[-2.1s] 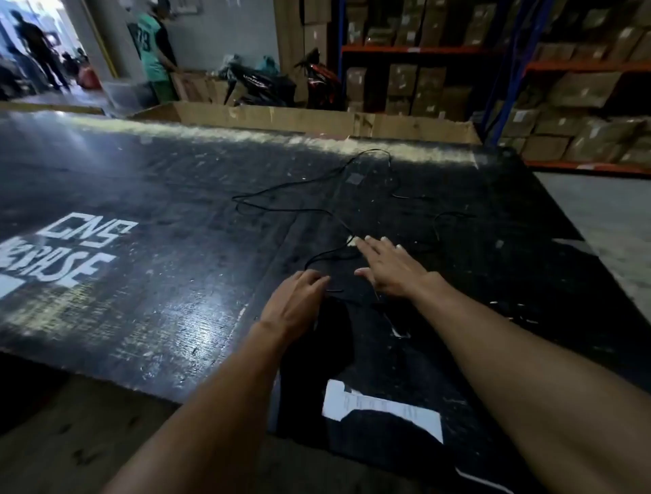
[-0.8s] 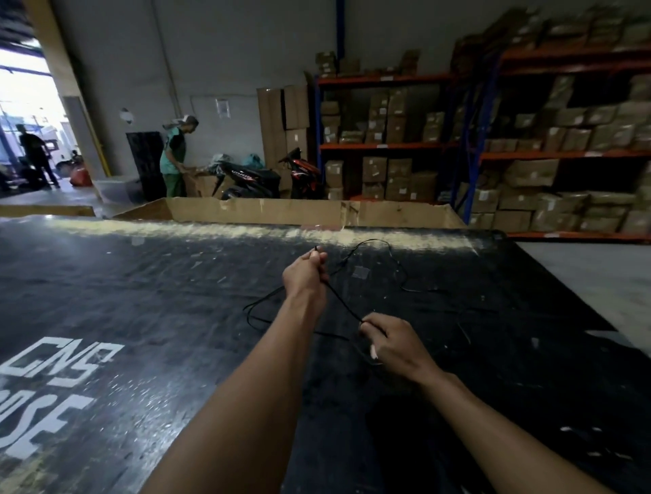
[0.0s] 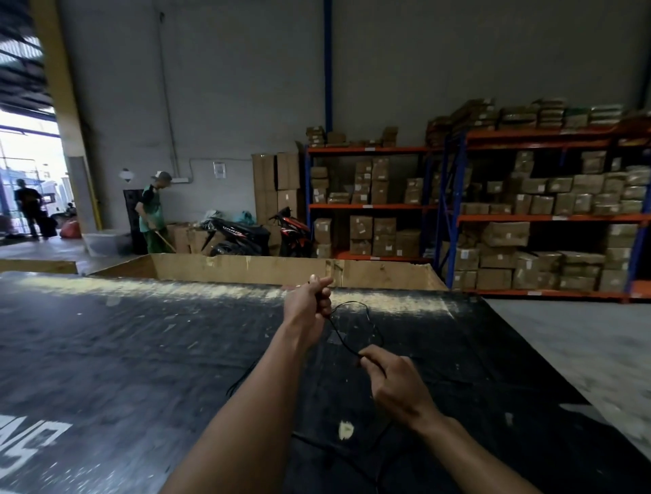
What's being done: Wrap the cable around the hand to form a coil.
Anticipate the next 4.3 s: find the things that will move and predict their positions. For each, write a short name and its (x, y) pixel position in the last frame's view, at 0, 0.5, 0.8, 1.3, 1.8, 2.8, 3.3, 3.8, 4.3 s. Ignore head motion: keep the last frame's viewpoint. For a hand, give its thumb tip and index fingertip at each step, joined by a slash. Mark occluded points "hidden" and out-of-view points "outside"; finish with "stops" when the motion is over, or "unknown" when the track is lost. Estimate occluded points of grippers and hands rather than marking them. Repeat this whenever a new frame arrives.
black cable: (344, 341) (331, 315) (327, 315) (321, 347) (318, 383) (322, 326) (323, 318) (332, 330) (347, 353)
left hand: (317, 281)/(333, 284) (298, 261)/(327, 260) (290, 263)/(314, 256) (295, 277)/(319, 272) (336, 330)/(358, 339) (299, 274)/(318, 272) (296, 268)/(313, 259) (320, 278)/(342, 272) (347, 305)/(368, 301)
right hand: (362, 358)/(356, 364) (351, 338)/(349, 348) (352, 341)/(357, 360) (346, 376)/(347, 396) (355, 354)/(352, 361) (343, 312)/(341, 331) (334, 372)/(335, 390) (356, 358)/(361, 364) (369, 291)/(382, 288)

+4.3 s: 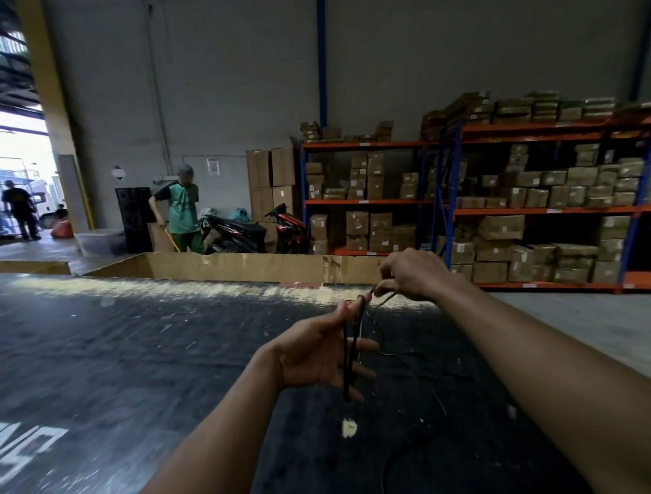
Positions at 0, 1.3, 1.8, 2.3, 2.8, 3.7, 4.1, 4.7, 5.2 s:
black cable: (350, 351) (321, 298) (353, 341) (356, 363) (357, 359) (346, 292) (361, 316) (366, 351) (344, 340)
left hand: (351, 303)/(372, 298) (301, 253)/(324, 248) (346, 291)/(373, 286) (359, 319)/(372, 318) (364, 320)/(380, 329) (329, 251)/(353, 247) (354, 273)/(379, 266) (364, 304)/(388, 303) (345, 302)/(362, 306)
right hand: (372, 288)/(385, 285) (339, 383)/(335, 400) (382, 331)/(378, 334) (381, 271)/(378, 269) (376, 265)/(378, 260) (350, 384)/(346, 401) (381, 351)/(379, 358) (387, 279)/(385, 281) (360, 272)/(370, 273)

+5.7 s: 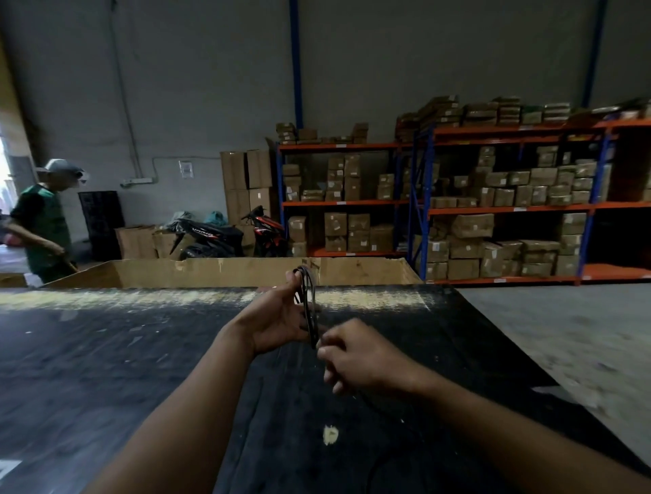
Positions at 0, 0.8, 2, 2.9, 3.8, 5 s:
black cable: (307, 306) (330, 333) (318, 334) (310, 300) (334, 351) (324, 302)
left hand: (300, 272)/(316, 285) (327, 292)/(354, 295) (317, 298)/(337, 326) (303, 259)/(329, 252) (336, 312)/(351, 330) (321, 260)/(353, 272)
right hand: (319, 349)/(316, 360) (344, 373)/(348, 388) (337, 276)/(342, 272) (334, 397)/(337, 417) (353, 254)/(358, 262) (357, 388)/(358, 407)

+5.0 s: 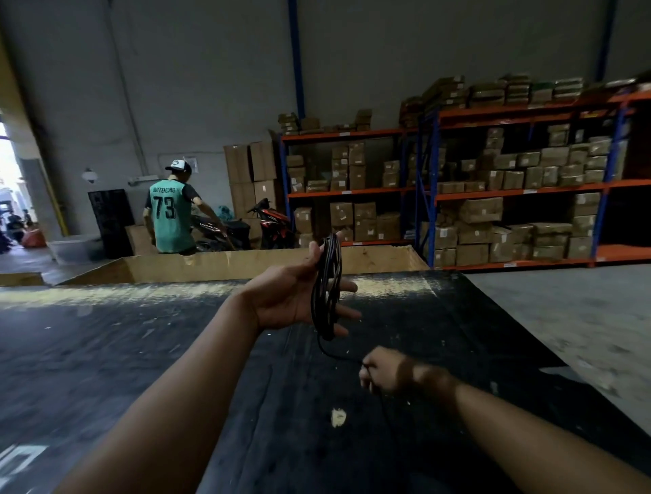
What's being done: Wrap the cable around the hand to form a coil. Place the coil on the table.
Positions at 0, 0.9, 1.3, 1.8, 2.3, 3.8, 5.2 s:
black cable: (327, 288) (353, 338) (333, 306) (323, 281) (327, 274) (334, 281) (361, 395)
left hand: (321, 246)/(354, 257) (355, 302)/(371, 318) (325, 271)/(344, 296) (309, 250)/(336, 264) (312, 237)/(344, 228) (325, 252)/(351, 239) (334, 385)/(338, 395)
right hand: (363, 371)/(365, 389) (360, 250)/(366, 251) (350, 269)/(361, 277) (344, 356)/(357, 378) (347, 372)/(345, 386) (360, 297)/(356, 290) (399, 371)/(393, 388)

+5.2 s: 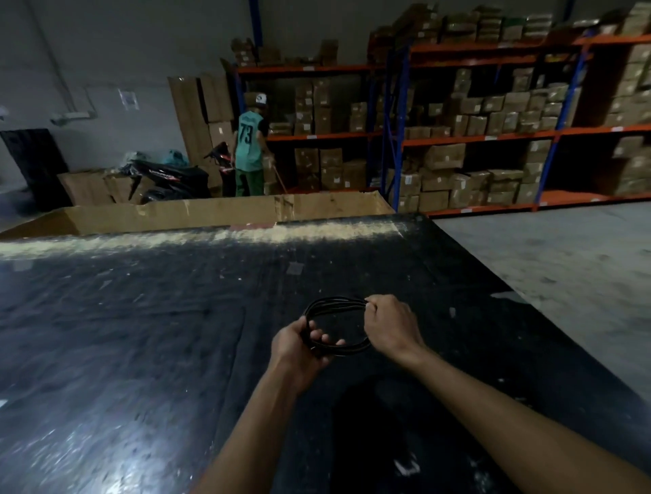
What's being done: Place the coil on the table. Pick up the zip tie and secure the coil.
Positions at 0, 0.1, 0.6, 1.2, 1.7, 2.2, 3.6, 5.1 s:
black cable: (337, 325) (337, 335) (352, 362) (383, 388) (412, 384) (452, 377) (442, 394) (434, 351)
small black zip tie: hidden hidden hidden hidden hidden hidden (488, 390) (438, 312)
left hand: (310, 318)/(315, 326) (310, 328)/(315, 337) (323, 346)/(340, 357) (344, 359)/(353, 374) (421, 337)/(421, 359) (445, 332)/(449, 340) (431, 354)/(436, 359) (425, 310)/(428, 315)
right hand: (373, 301)/(367, 317) (372, 311)/(367, 319) (383, 336)/(377, 339) (409, 356)/(402, 350) (436, 347)/(422, 343) (475, 346)/(468, 342) (492, 397)/(490, 396) (454, 336)/(451, 328)

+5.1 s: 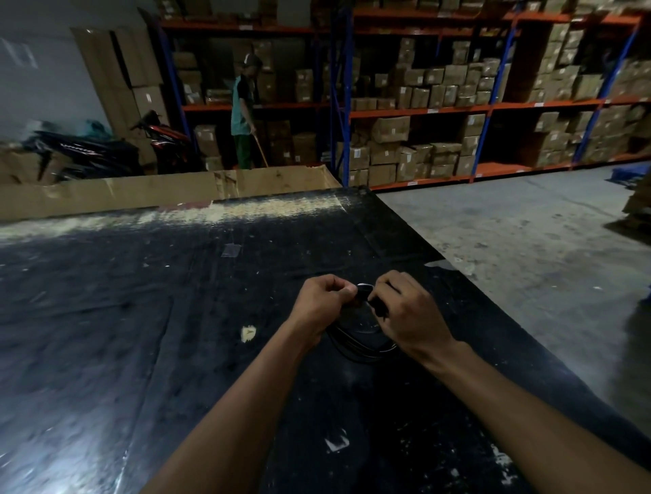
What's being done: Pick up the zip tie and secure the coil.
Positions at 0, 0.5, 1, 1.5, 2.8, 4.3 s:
black cable: (362, 326) (359, 324) (363, 323) (360, 322) (349, 283) (357, 310)
small black zip tie: (365, 287) (366, 281) (377, 281) (372, 279) (349, 240) hidden
left hand: (354, 286)/(356, 291) (356, 284)/(356, 287) (363, 289)/(366, 288) (360, 283)/(363, 280) (323, 249)/(327, 248) (346, 268)/(359, 287)
right hand: (381, 310)/(377, 302) (375, 286)/(368, 282) (377, 286)/(375, 274) (369, 284)/(367, 285) (367, 275)/(361, 282) (378, 282)/(371, 283)

